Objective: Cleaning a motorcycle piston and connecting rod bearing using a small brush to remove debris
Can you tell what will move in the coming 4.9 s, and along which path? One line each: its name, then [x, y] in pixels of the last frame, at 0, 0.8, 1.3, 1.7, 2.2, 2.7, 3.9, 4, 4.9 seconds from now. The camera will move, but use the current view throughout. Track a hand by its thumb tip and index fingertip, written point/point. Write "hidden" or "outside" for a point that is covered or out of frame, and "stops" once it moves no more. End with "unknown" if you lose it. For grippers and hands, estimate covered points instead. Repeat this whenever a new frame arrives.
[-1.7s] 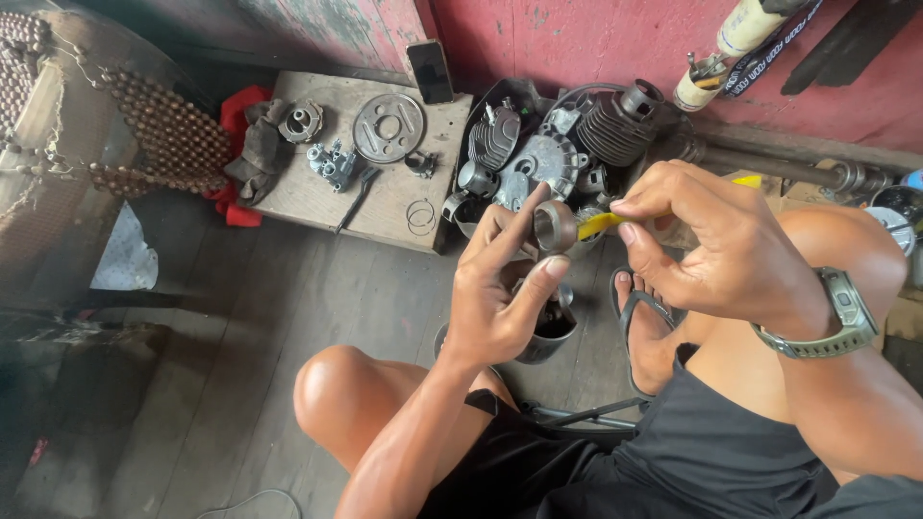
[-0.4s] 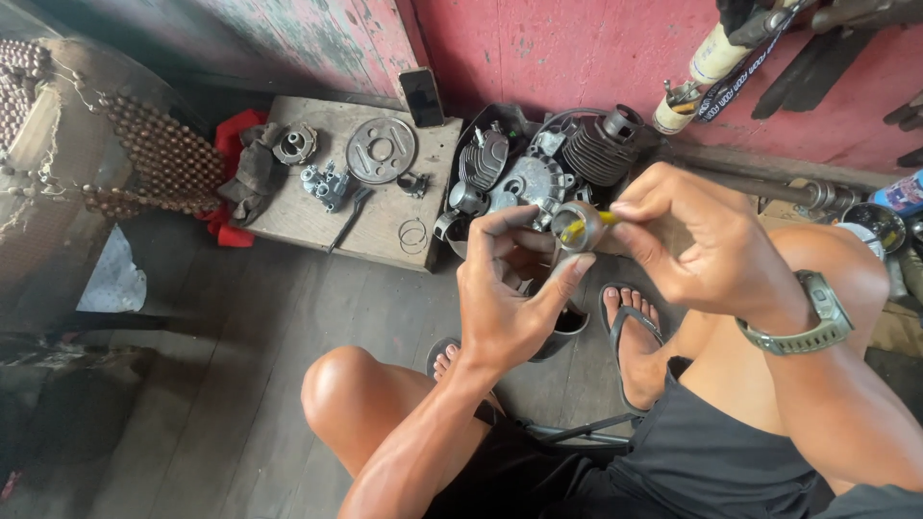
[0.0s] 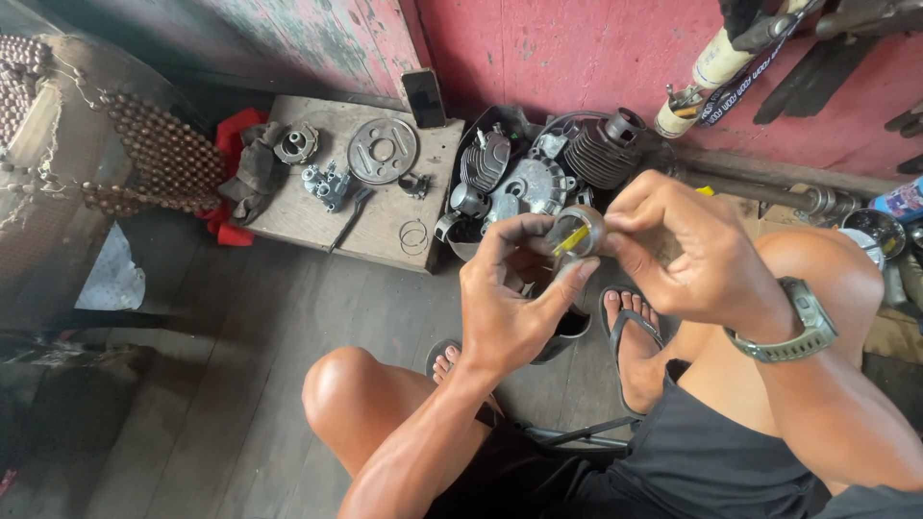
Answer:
metal connecting rod: [573, 242] [569, 252] [536, 268] [542, 275] [559, 244] [555, 236] [559, 249] [563, 251] [567, 247]
small yellow wire brush: [606, 225] [588, 234] [560, 239] [565, 248] [575, 230] [570, 225] [577, 238] [579, 241] [570, 242]
left hand: [590, 265]/[552, 225] [583, 270]/[544, 233] [554, 285]/[511, 250] [562, 293]/[516, 252] [577, 263]/[537, 235] [575, 256]/[532, 231] [579, 267]/[533, 240] stops
right hand: [610, 240]/[630, 235] [607, 243]/[618, 234] [579, 241]/[585, 225] [576, 264]/[586, 247] [595, 232]/[606, 224] [592, 224]/[600, 216] [596, 234]/[606, 220] [596, 245]/[602, 226] [595, 236]/[605, 232]

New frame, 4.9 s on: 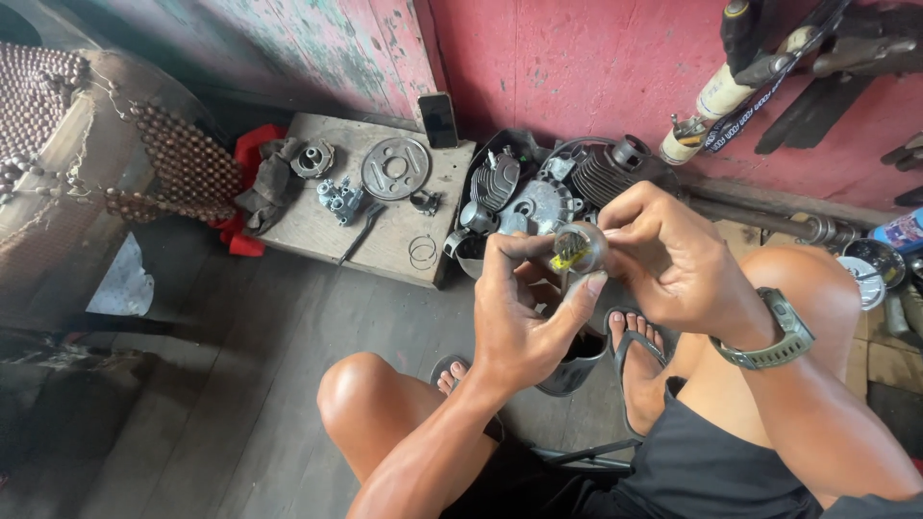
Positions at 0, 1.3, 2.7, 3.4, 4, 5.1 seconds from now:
metal connecting rod: [580, 259] [604, 252] [638, 133] [587, 161] [606, 166] [614, 206]
small yellow wire brush: [583, 255] [639, 237] [666, 104] [629, 138] [632, 142] [650, 183]
left hand: [595, 280]/[553, 252] [609, 281]/[577, 237] [636, 159]/[617, 106] [588, 182]/[578, 139] [604, 187]/[591, 148] [618, 229]/[600, 178]
right hand: [606, 251]/[616, 246] [647, 236]/[646, 228] [672, 118]/[674, 97] [636, 139]/[637, 127] [643, 147]/[641, 132] [657, 189]/[656, 172]

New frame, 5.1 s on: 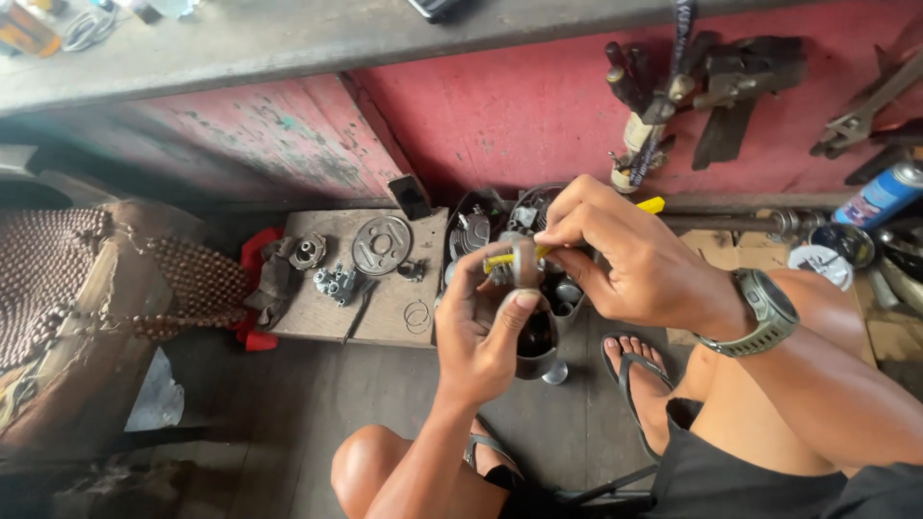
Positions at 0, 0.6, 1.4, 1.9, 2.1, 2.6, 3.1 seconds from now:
metal connecting rod: [525, 271] [529, 246] [602, 265] [619, 266] [621, 269] [618, 265] [645, 271]
small yellow wire brush: [545, 249] [650, 232] [615, 196] [632, 202] [638, 206] [626, 204] [655, 202]
left hand: [528, 292]/[512, 249] [539, 267]/[534, 230] [610, 292]/[612, 241] [627, 294]/[629, 249] [631, 296]/[631, 248] [625, 288]/[630, 249] [652, 300]/[652, 245]
right hand: [554, 252]/[545, 242] [619, 233]/[624, 217] [617, 214]/[610, 214] [639, 213]/[622, 217] [646, 218]/[628, 219] [635, 212]/[626, 222] [661, 216]/[653, 221]

